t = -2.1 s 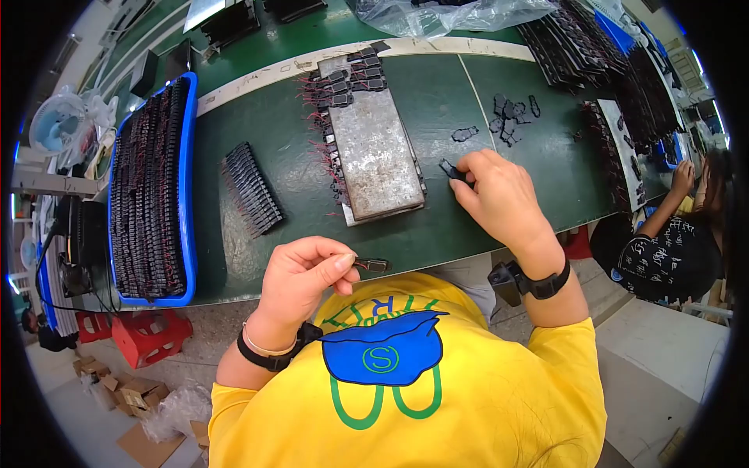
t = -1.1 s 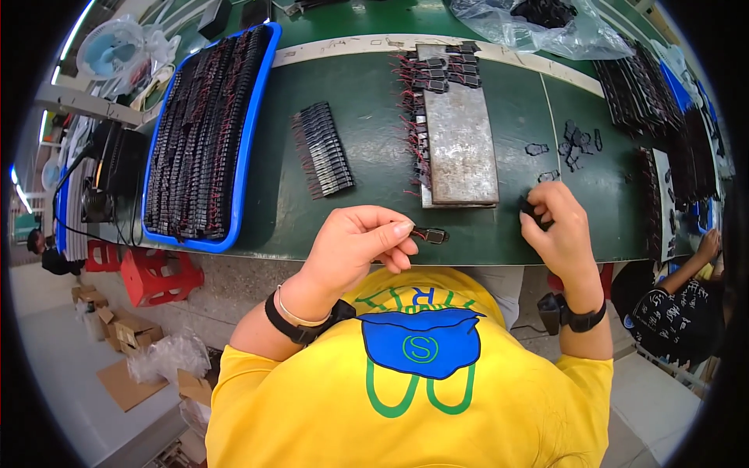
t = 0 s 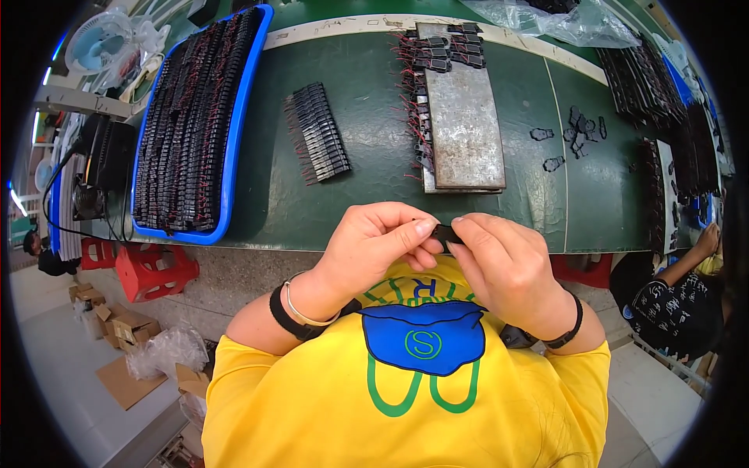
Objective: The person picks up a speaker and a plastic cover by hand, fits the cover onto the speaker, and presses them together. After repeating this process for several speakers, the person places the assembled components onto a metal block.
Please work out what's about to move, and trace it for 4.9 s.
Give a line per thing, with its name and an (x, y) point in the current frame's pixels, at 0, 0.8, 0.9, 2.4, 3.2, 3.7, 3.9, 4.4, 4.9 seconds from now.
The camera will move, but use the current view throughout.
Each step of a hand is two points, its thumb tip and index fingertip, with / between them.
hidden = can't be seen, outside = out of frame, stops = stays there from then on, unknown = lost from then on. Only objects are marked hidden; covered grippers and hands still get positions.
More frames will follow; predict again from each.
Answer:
small black speaker with red wires: (441, 234) (440, 235) (439, 235) (461, 253) (456, 256) (440, 234) (432, 220) (434, 239) (432, 258)
black plastic cover: (447, 233) (443, 234) (443, 234) (469, 252) (461, 254) (442, 234) (436, 221) (437, 239) (435, 258)
left hand: (424, 224)/(435, 223) (433, 244)/(438, 229) (432, 245)/(436, 230) (460, 266)/(459, 249) (457, 269)/(457, 253) (433, 251)/(441, 224) (425, 228)/(427, 222) (413, 228)/(419, 228) (410, 253)/(415, 245)
right hand: (463, 246)/(462, 224) (468, 248)/(461, 229) (466, 248)/(461, 227) (475, 262)/(477, 249) (479, 262)/(467, 247) (456, 232)/(445, 228) (448, 230)/(438, 222) (443, 266)/(435, 226) (438, 279)/(432, 248)

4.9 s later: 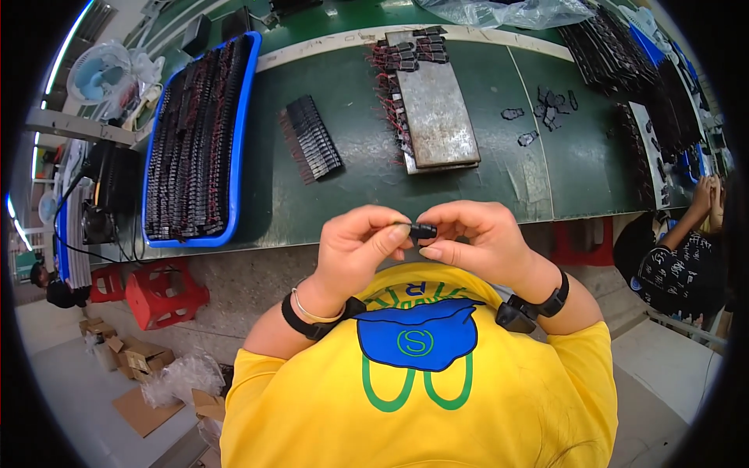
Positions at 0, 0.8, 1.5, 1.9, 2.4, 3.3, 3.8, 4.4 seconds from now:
small black speaker with red wires: (421, 232) (419, 229) (415, 222) (415, 224) (405, 226) (406, 222) (404, 223) (403, 229)
black plastic cover: (425, 232) (426, 227) (420, 220) (421, 223) (413, 225) (412, 220) (409, 222) (410, 228)
left hand: (400, 229)/(405, 222) (414, 237)/(413, 216) (403, 233)/(399, 219) (405, 234)/(402, 223) (399, 237)/(398, 220) (408, 237)/(409, 217) (402, 235)/(403, 221) (404, 241)/(404, 221)
right hand: (430, 251)/(420, 223) (430, 235)/(431, 221) (423, 229)/(420, 208) (423, 232)/(425, 222) (424, 235)/(421, 219) (426, 229)/(420, 224) (421, 232)/(416, 220) (422, 235)/(425, 224)

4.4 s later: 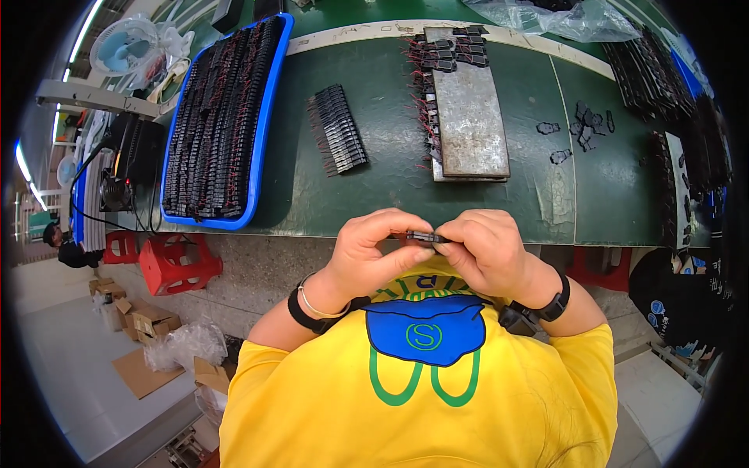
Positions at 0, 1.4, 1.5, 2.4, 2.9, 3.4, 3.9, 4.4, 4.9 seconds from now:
small black speaker with red wires: (423, 238) (428, 241) (427, 239) (425, 246) (417, 239) (427, 239) (428, 234) (425, 223) (422, 215)
black plastic cover: (429, 238) (433, 241) (433, 240) (430, 247) (423, 241) (431, 241) (434, 235) (444, 234) (449, 226)
left hand: (422, 250)/(425, 229) (419, 248)/(418, 235) (418, 246)/(415, 232) (419, 252)/(423, 237) (412, 247)/(414, 231) (418, 259)/(419, 235) (411, 250)/(416, 226) (404, 232)/(412, 217) (405, 222)/(411, 209)
right hand: (441, 245)/(445, 236) (428, 254)/(432, 234) (426, 253)/(430, 229) (430, 253)/(440, 242) (424, 256)/(436, 236) (431, 252)/(434, 233) (438, 249)/(433, 227) (461, 235)/(445, 217) (463, 227)/(450, 208)

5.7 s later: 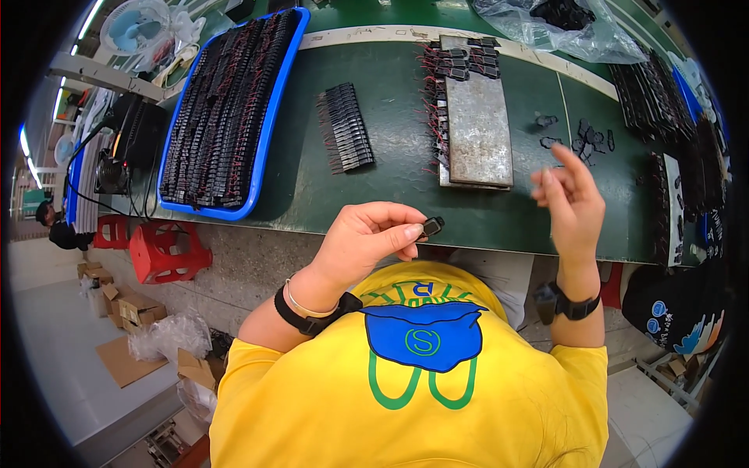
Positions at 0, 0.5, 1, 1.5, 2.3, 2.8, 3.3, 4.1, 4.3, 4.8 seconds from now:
small black speaker with red wires: (432, 226) (444, 241) (440, 231) (441, 242) (441, 242) (440, 238) (441, 233) (445, 239) (438, 236) (447, 256)
left hand: (413, 229)/(423, 220) (427, 231)/(437, 217) (429, 239)/(432, 211) (429, 250)/(435, 222) (422, 236)/(429, 225) (423, 230)/(428, 229) (421, 225)/(425, 226) (429, 226)/(439, 228) (424, 228)/(433, 231) (418, 233)/(429, 239)
right hand: (547, 177)/(549, 151) (458, 243)/(442, 227) (456, 239)/(444, 224) (450, 251)/(442, 234) (455, 249)/(462, 235) (456, 249)/(451, 233) (458, 247)/(453, 235) (460, 249)/(452, 237) (455, 250)/(450, 237) (478, 252)/(475, 227)

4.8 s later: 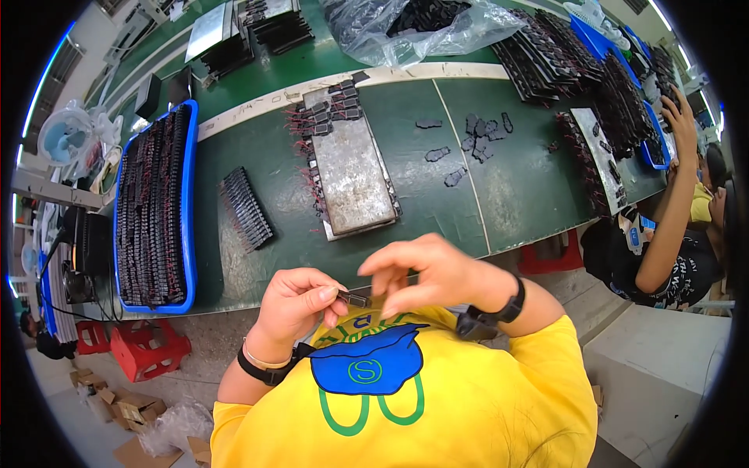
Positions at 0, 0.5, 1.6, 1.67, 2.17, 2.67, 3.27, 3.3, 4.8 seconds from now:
small black speaker with red wires: (358, 300) (339, 282) (349, 268) (348, 269) (356, 279) (351, 280) (353, 284) (353, 284) (344, 292)
black plastic cover: hidden hidden (500, 165) (500, 171) (368, 278) (355, 278) (357, 282) (357, 282) (350, 291)
left hand: (326, 288)/(338, 290) (310, 276)/(321, 274) (318, 264)/(331, 264) (315, 266)/(329, 265) (331, 277)/(344, 273) (331, 275)/(350, 276) (337, 281)/(351, 281) (339, 283)/(351, 282) (342, 299)/(336, 288)
right hand: (383, 288)/(373, 268) (441, 121)/(434, 113) (505, 176)/(503, 166) (502, 187)/(501, 177) (383, 285)/(363, 268) (376, 286)/(356, 266) (376, 287)/(357, 270) (375, 287)/(357, 270) (356, 297)/(355, 285)

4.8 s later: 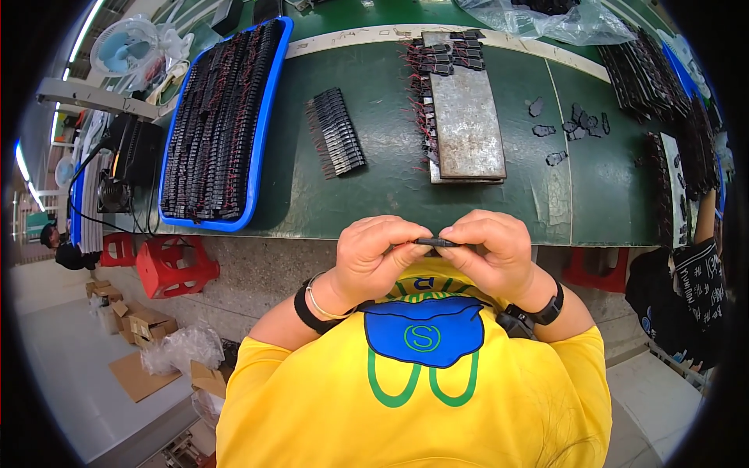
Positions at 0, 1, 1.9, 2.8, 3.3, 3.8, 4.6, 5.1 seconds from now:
small black speaker with red wires: (432, 242) (429, 241) (417, 247) (391, 220) (406, 244) (384, 232) (393, 234) (395, 238)
black plastic cover: (439, 242) (434, 240) (420, 247) (393, 219) (410, 243) (384, 231) (393, 232) (398, 238)
left hand: (426, 249)/(424, 235) (419, 249)/(417, 234) (404, 253)/(407, 240) (386, 232)/(382, 217) (399, 256)/(395, 235) (384, 248)/(378, 225) (384, 249)/(381, 209) (387, 249)/(387, 230)
right hand: (442, 250)/(449, 237) (432, 247)/(436, 233) (420, 259)/(432, 240) (425, 237)/(432, 220) (406, 253)/(421, 245) (388, 261)/(409, 240) (389, 251)/(411, 239) (392, 252)/(412, 240)

